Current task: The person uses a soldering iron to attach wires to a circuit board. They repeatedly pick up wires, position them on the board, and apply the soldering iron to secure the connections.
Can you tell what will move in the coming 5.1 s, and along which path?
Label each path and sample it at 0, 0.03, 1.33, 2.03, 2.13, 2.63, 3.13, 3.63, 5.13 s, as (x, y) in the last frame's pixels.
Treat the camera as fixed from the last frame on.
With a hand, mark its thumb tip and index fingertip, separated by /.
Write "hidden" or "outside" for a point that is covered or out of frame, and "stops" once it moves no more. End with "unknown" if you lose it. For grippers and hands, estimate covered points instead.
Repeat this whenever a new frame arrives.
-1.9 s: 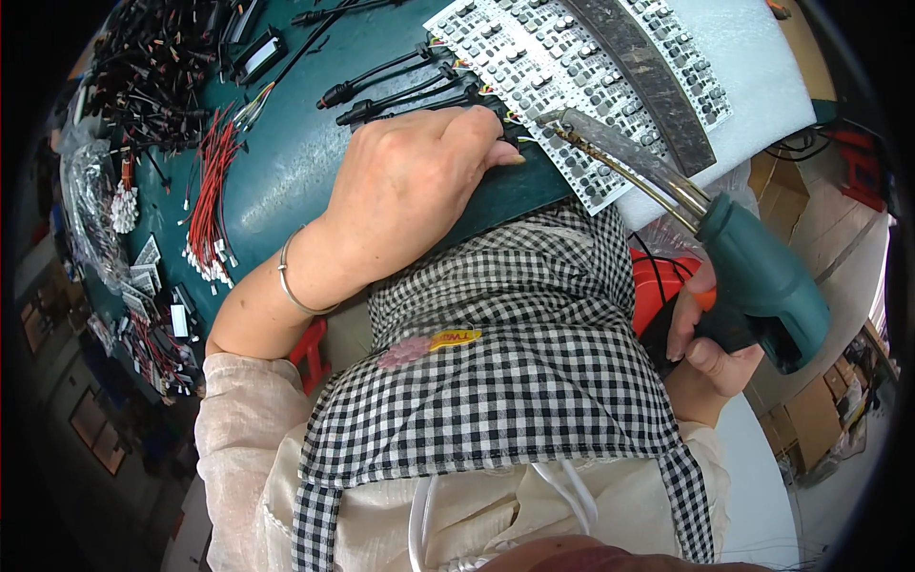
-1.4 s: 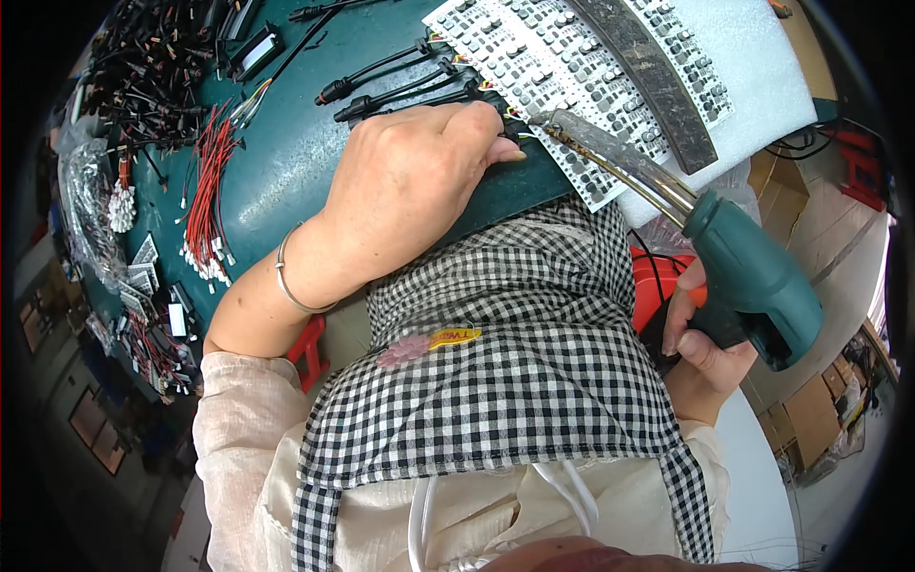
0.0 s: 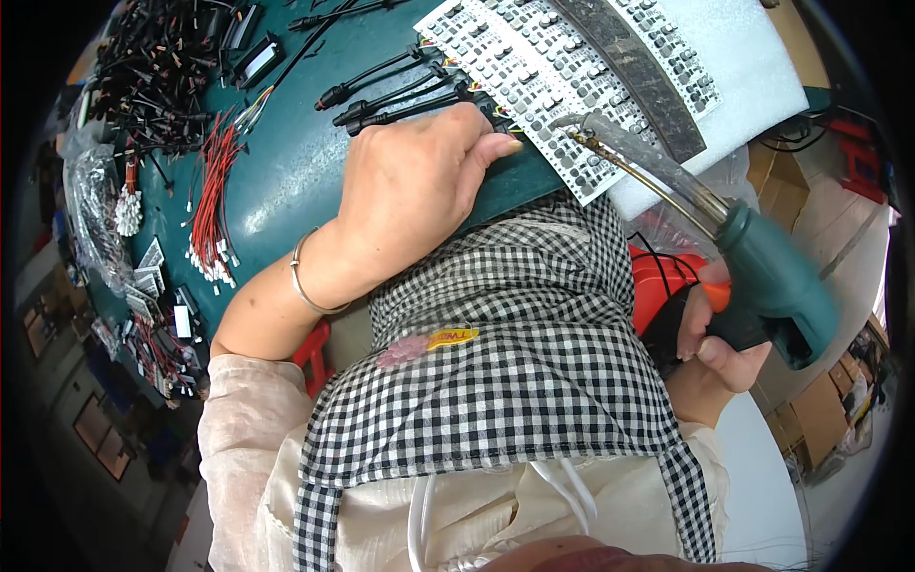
green soldering gun: (765, 267) (761, 268) (732, 265) (773, 274) (771, 279) (766, 288) (746, 288) (733, 277) (770, 281)
left hand: (499, 141)/(481, 139) (500, 143)/(481, 140) (514, 156)/(482, 156) (510, 147)/(486, 149) (506, 145)/(490, 152) (511, 151)/(488, 157) (512, 154)/(489, 158) (505, 158)/(488, 157) (485, 142)/(493, 131)
right hand: (705, 346)/(716, 256) (700, 348)/(711, 259) (667, 337)/(701, 261) (712, 348)/(725, 253) (710, 352)/(722, 257) (703, 358)/(714, 268) (676, 343)/(702, 278) (664, 342)/(694, 278) (708, 343)/(721, 261)

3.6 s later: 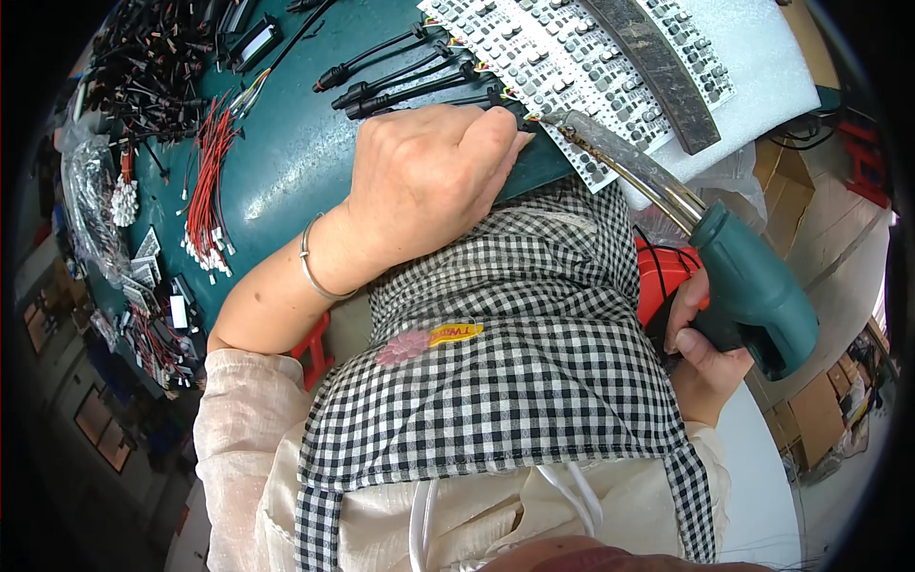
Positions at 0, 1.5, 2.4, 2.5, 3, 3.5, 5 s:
green soldering gun: (743, 272) (781, 277) (773, 284) (767, 284) (738, 275) (736, 274) (823, 239)
short black connector cable: (518, 120) (518, 117) hidden hidden hidden hidden (424, 174)
left hand: (511, 142)/(493, 141) (490, 125)/(499, 114) (499, 135)/(517, 119) (497, 134)/(520, 117) (490, 146)/(497, 124) (489, 142)/(496, 124) (295, 41)/(308, 23)
right hand: (673, 336)/(704, 272) (718, 339)/(731, 255) (704, 351)/(730, 256) (698, 352)/(727, 257) (670, 345)/(698, 272) (667, 334)/(697, 271) (756, 305)/(772, 204)

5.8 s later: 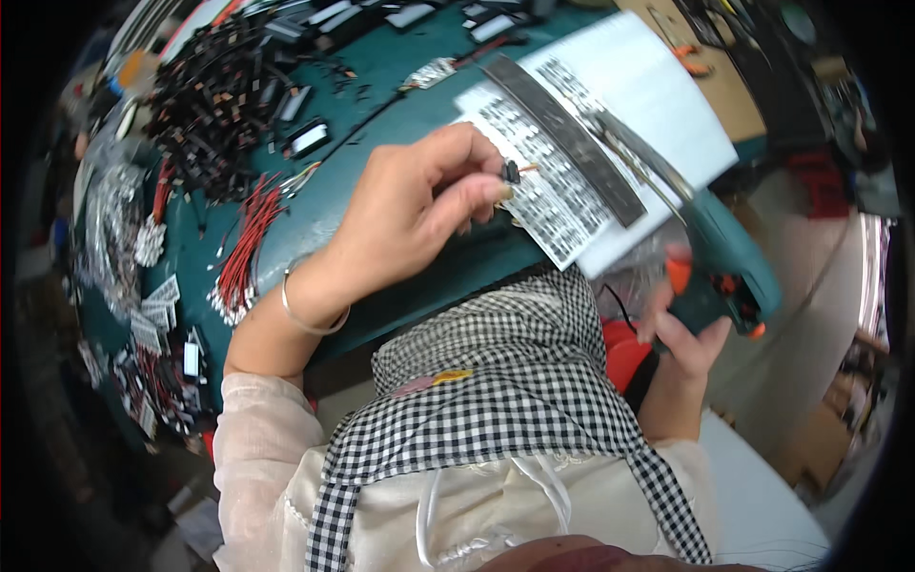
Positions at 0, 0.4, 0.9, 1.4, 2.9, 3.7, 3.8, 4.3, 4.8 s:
green soldering gun: (722, 250) (669, 195) (667, 197) (666, 200) (677, 225) (674, 217) (673, 212) (658, 235) (666, 214)
short black connector cable: (509, 173) (554, 262) (551, 257) (552, 261) (554, 266) (554, 265) (554, 266) (539, 262) (541, 262)
left hand: (494, 181)/(485, 180) (548, 268)/(533, 269) (546, 264)/(534, 269) (547, 267)/(531, 268) (549, 260)/(546, 283) (548, 261)/(545, 284) (549, 271)/(539, 282) (535, 272)/(515, 266) (534, 273)/(521, 260)
right hand: (659, 313)/(676, 237) (583, 253)/(619, 177) (571, 258)/(608, 186) (571, 257)/(609, 188) (569, 268)/(605, 193) (569, 267)/(600, 196) (569, 267)/(602, 195) (555, 276)/(587, 211) (562, 270)/(597, 200)

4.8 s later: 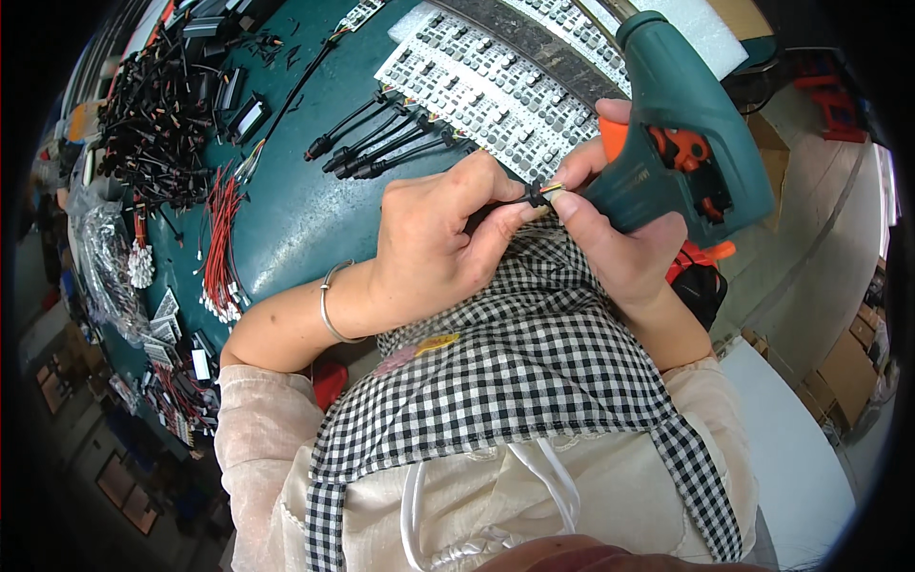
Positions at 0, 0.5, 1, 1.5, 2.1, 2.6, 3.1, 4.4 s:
green soldering gun: (683, 122) (684, 118) (684, 119) (651, 116) (756, 227) (746, 249) (727, 239) (749, 225)
short black connector cable: (530, 194) (530, 189) (537, 194) (526, 173) (479, 182) (480, 161) stops
left hand: (525, 208)/(504, 196) (528, 204)/(506, 203) (536, 206)/(516, 206) (524, 182)/(509, 189) (484, 191)/(451, 210) (495, 172)/(441, 197) (492, 173)/(443, 203) (493, 174)/(436, 196)
right hand: (560, 202)/(590, 110) (563, 193)/(603, 101) (569, 194)/(603, 103) (549, 200)/(572, 138) (703, 301)/(706, 210) (697, 320)/(695, 238) (679, 308)/(681, 240) (703, 308)/(698, 219)

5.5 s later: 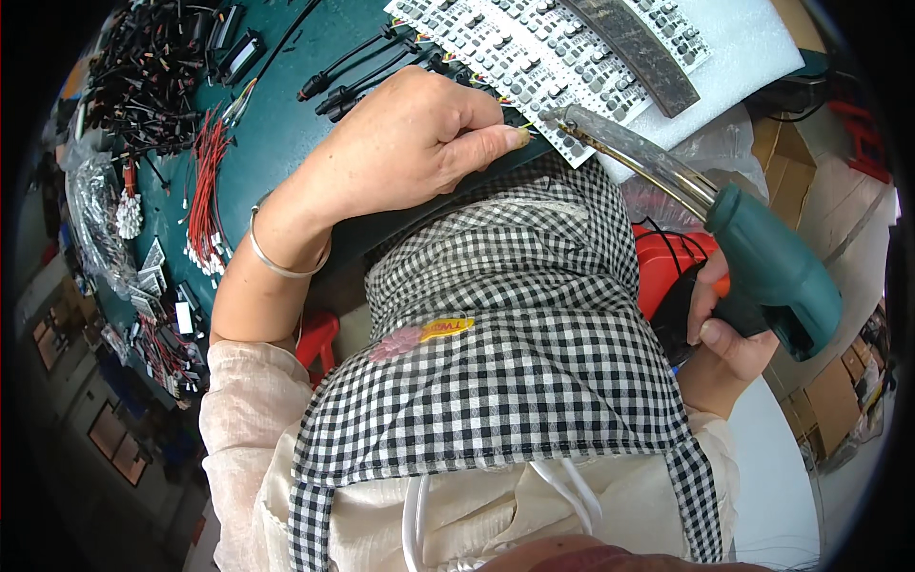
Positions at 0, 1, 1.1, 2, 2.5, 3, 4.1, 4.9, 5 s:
green soldering gun: (765, 257) (782, 254) (779, 251) (784, 270) (770, 279) (765, 273) (791, 270) (779, 273) (781, 277)
left hand: (520, 141)/(465, 159) (527, 140)/(464, 157) (527, 140)/(465, 157) (523, 134)/(484, 154) (520, 135)/(474, 162) (527, 137)/(475, 158) (531, 136)/(481, 158) (494, 148)/(481, 137) (492, 139)/(481, 128)
right hand: (699, 323)/(722, 251) (717, 323)/(728, 232) (716, 323)/(726, 233) (718, 337)/(732, 248) (701, 340)/(717, 261) (694, 330)/(716, 265) (721, 337)/(734, 241) (713, 334)/(729, 249) (710, 344)/(728, 259)

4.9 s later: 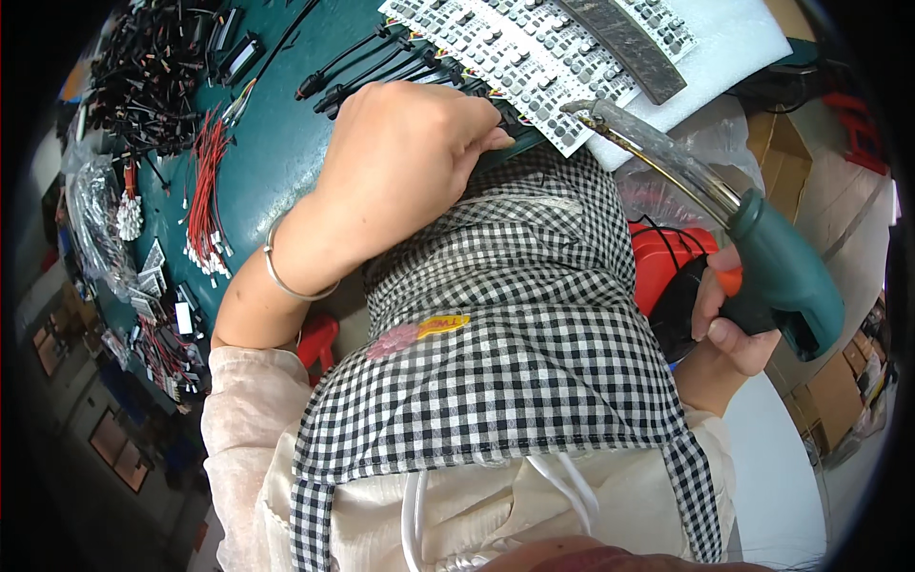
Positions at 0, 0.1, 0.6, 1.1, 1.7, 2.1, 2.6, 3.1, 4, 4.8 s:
green soldering gun: (779, 260) (781, 264) (775, 262) (773, 265) (752, 263) (741, 259) (780, 253) (767, 225) (799, 119) (788, 116)
short black connector cable: (503, 120) (506, 118) (509, 114) (511, 113) (520, 117) hidden hidden hidden (455, 157) (455, 157)
left hand: (490, 141)/(476, 130) (487, 132)/(476, 121) (509, 130)/(488, 132) (493, 127)/(492, 114) (488, 129)/(490, 128) (491, 134)/(484, 136) (493, 133)/(490, 132) (494, 144)/(479, 148) (400, 171)/(388, 142) outside
right hand: (714, 324)/(727, 238) (712, 334)/(727, 248) (712, 323)/(726, 240) (709, 326)/(724, 246) (690, 319)/(713, 255) (676, 322)/(707, 243) (714, 319)/(728, 232) (711, 300)/(716, 206) (707, 175)/(724, 80) (719, 172)/(721, 88)

